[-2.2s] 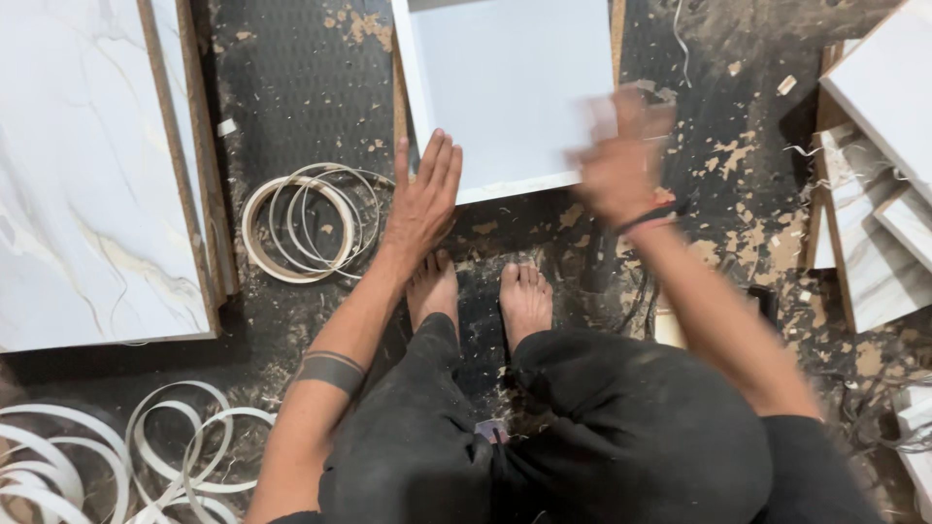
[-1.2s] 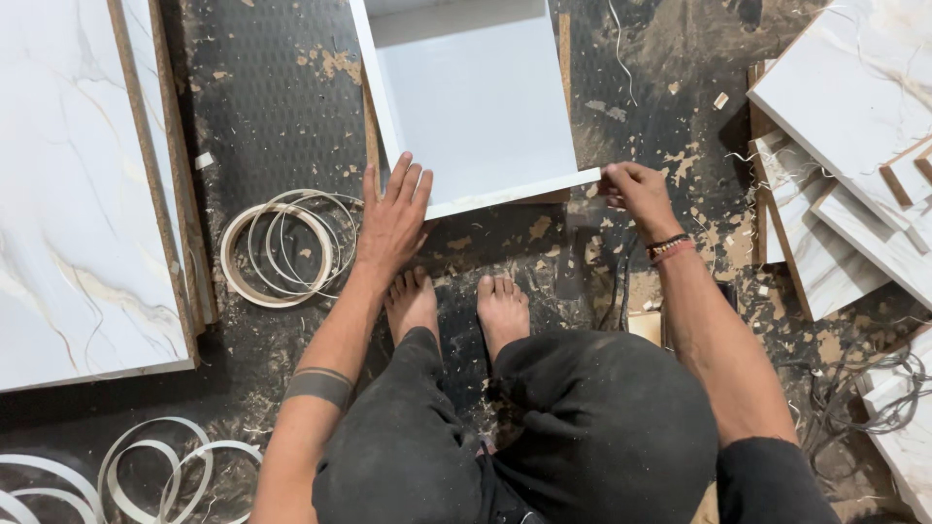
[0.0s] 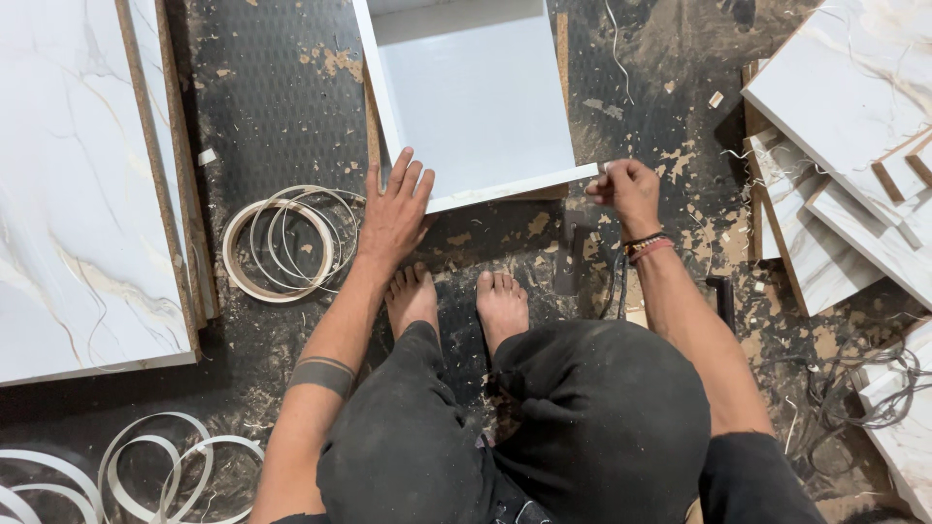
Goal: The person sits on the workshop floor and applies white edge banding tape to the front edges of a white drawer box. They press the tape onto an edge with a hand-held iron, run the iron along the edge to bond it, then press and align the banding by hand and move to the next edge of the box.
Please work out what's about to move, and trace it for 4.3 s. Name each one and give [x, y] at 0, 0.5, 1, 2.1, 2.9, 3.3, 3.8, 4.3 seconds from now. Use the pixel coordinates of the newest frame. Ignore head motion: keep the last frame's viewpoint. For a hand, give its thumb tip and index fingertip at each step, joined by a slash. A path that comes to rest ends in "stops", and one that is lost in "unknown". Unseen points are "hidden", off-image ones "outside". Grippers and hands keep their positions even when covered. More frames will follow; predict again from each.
white drawer box: [469, 90] [468, 105] [453, 191] [461, 87] [461, 87] [461, 93] [459, 72] [465, 89]
coiled white edge banding strip: [306, 236] [306, 236] [306, 236] [322, 237] [328, 238] [339, 239] [312, 227] [322, 223]
left hand: [430, 221]/[429, 171] [376, 204]/[355, 190] [424, 274]/[385, 256] [361, 269]/[349, 246] [445, 241]/[453, 207] [427, 228]/[428, 215] [409, 204]/[404, 173] [393, 227]/[406, 204]
right hand: [610, 166]/[604, 170] [561, 207]/[560, 189] [546, 148]/[568, 109] [467, 226]/[463, 230] [488, 213]/[478, 217] [593, 142]/[596, 134] [573, 160]/[582, 159] [592, 163]/[600, 162]

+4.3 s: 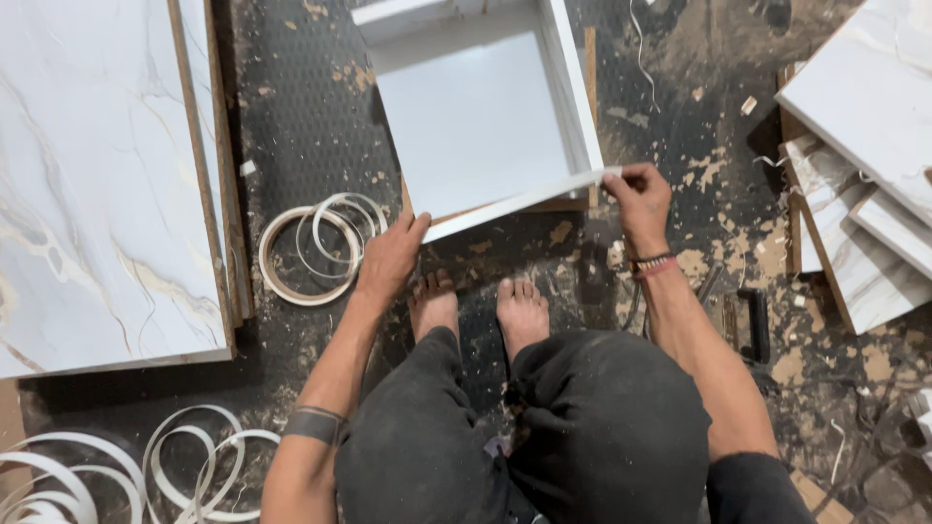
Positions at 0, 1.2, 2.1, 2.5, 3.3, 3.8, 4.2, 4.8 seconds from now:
white drawer box: [481, 108] [511, 104] [508, 106] [499, 140] [490, 109] stops
coiled white edge banding strip: [347, 233] [356, 236] [345, 243] [329, 250] [319, 257] [332, 248] [356, 258] [383, 251]
left hand: [411, 238]/[424, 216] [459, 230]/[443, 206] [452, 223]/[448, 209] [440, 226]/[431, 208] [412, 244]/[413, 236] [431, 241]/[427, 222] [536, 231]/[542, 197] [547, 211]/[556, 207]
right hand: [606, 177]/[614, 175] [635, 185]/[634, 184] [632, 184]/[628, 189] [631, 196]/[625, 202] [626, 190]/[625, 190] stops

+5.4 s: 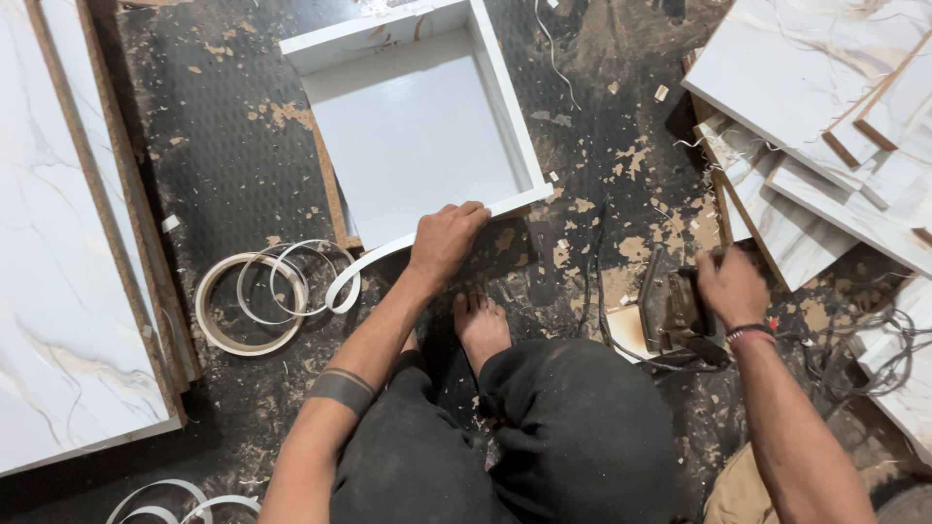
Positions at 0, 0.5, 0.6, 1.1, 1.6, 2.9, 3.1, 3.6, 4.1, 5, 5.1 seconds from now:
coiled white edge banding strip: [332, 282] [327, 285] [328, 284] [331, 283] [307, 285] [287, 284] [290, 284] [295, 280] [288, 277] [270, 280] [272, 278]
hand-held iron with black handle: [677, 306] [656, 286] [643, 263] [548, 192] [450, 221] [373, 266] [361, 268] [354, 273] stops
left hand: [474, 223]/[484, 215] [469, 230]/[482, 220] [470, 229]/[483, 219] [469, 230]/[480, 221] [403, 257]/[397, 253] [348, 276]/[341, 253] [347, 267]/[342, 258] [363, 260]/[355, 260] [351, 262]/[346, 263] [336, 270]/[336, 267] [337, 271]/[337, 268]
right hand: [701, 257]/[720, 265] [672, 252]/[673, 260] [659, 230]/[662, 242] [555, 159]/[570, 157] [447, 195]/[469, 185] [368, 243]/[397, 229] [363, 242]/[393, 227] stops

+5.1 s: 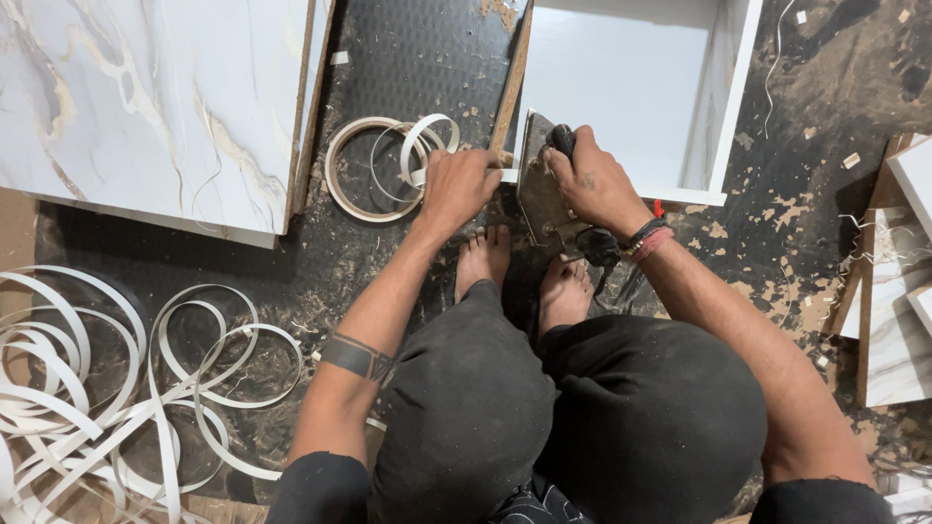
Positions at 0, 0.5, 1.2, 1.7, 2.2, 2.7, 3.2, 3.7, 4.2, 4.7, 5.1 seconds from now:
white drawer box: [635, 90] [635, 90] [635, 90] [635, 90] [637, 70] [639, 72] [631, 73] [629, 82] [624, 85] [614, 80] [610, 78]
coiled white edge banding strip: [422, 153] [418, 156] [395, 212] [409, 188] stops
hand-held iron with black handle: [548, 180] [550, 179] [558, 177] [738, 194] [751, 350] [787, 344] stops
left hand: [498, 174]/[495, 171] [497, 168]/[496, 167] [460, 210]/[441, 180] [530, 182]/[542, 170] [538, 186]/[540, 166] [535, 183]/[535, 164] [528, 179]/[524, 163] [579, 196]/[594, 140] [548, 194]/[555, 144] [542, 193]/[557, 140] [564, 191]/[573, 124]
right hand: [551, 152]/[577, 153] [552, 150]/[579, 151] [557, 152]/[583, 149] [743, 163]/[765, 163] [758, 329]/[754, 336] [758, 237]/[774, 224] [607, 145]/[626, 97] [635, 130]/[653, 94] [625, 141]/[633, 124] [616, 147]/[624, 133] [742, 129]/[725, 116]

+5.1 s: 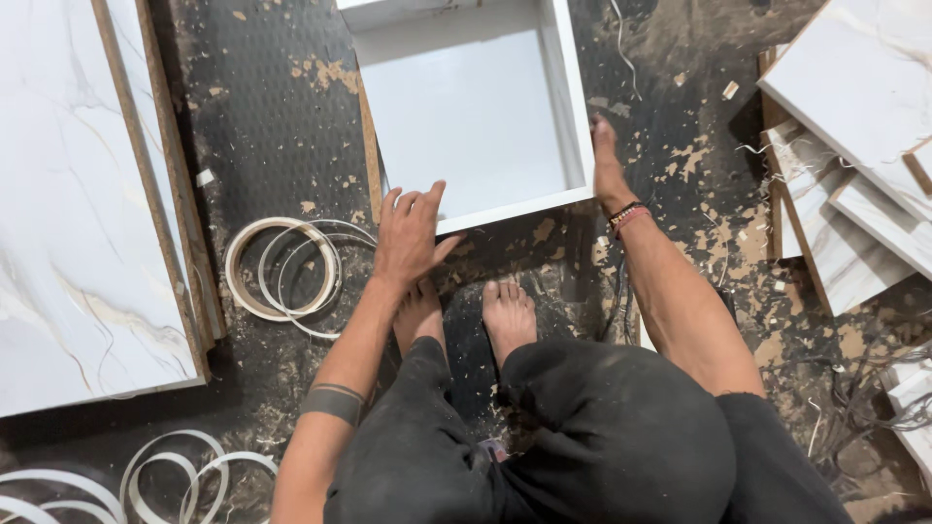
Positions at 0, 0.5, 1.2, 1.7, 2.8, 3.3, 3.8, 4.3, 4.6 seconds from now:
white drawer box: [469, 111] [467, 109] [466, 108] [467, 105] [464, 109] [466, 105] [473, 107] [468, 151] [365, 148]
left hand: [459, 238]/[438, 179] [463, 237]/[438, 184] [463, 237]/[441, 190] [462, 235]/[440, 191] [448, 243]/[447, 191] [446, 240]/[440, 190] [407, 209]/[367, 189] [389, 247]/[402, 245] [340, 306]/[346, 289]
right hand: [606, 116]/[593, 103] [611, 192]/[605, 195] [596, 188]/[605, 191] [615, 187]/[606, 191] [546, 127]/[572, 77] [528, 159]/[542, 108] [576, 185]/[573, 173] [562, 235]/[567, 222] [516, 198]/[521, 160]

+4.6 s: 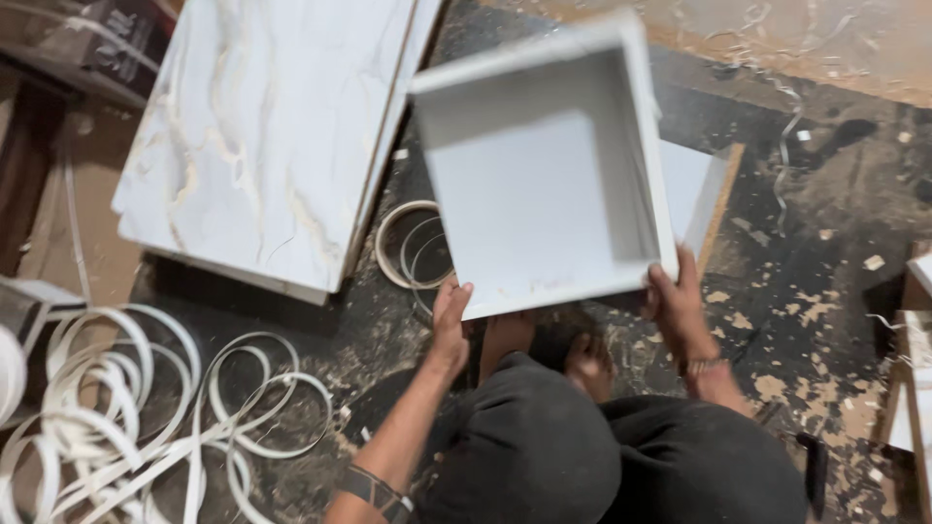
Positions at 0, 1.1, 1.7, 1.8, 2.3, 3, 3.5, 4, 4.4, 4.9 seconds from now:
white drawer box: [542, 178] [323, 139] stops
coiled white edge banding strip: [425, 259] [453, 267] [464, 259] [469, 251] [467, 233] [484, 259] stops
hand-held iron with black handle: [805, 460] [805, 460] [805, 460] [805, 460] [805, 460] [805, 460] [805, 460] [805, 460] [805, 460] [785, 472]
left hand: [468, 287]/[473, 278] [454, 254]/[456, 233] [517, 250]/[513, 239] [558, 274]/[557, 257] [520, 238]/[523, 228] [592, 282]/[612, 259] [611, 272]/[625, 264] [616, 269]/[618, 266] stops
right hand: [654, 263]/[666, 237] [642, 296]/[647, 270] [619, 282]/[626, 262] [605, 284]/[593, 276] [701, 296]/[704, 300] [700, 289]/[703, 294] [696, 289]/[699, 292] [710, 301]/[711, 299] [850, 444]/[857, 448] [810, 452]/[795, 467]

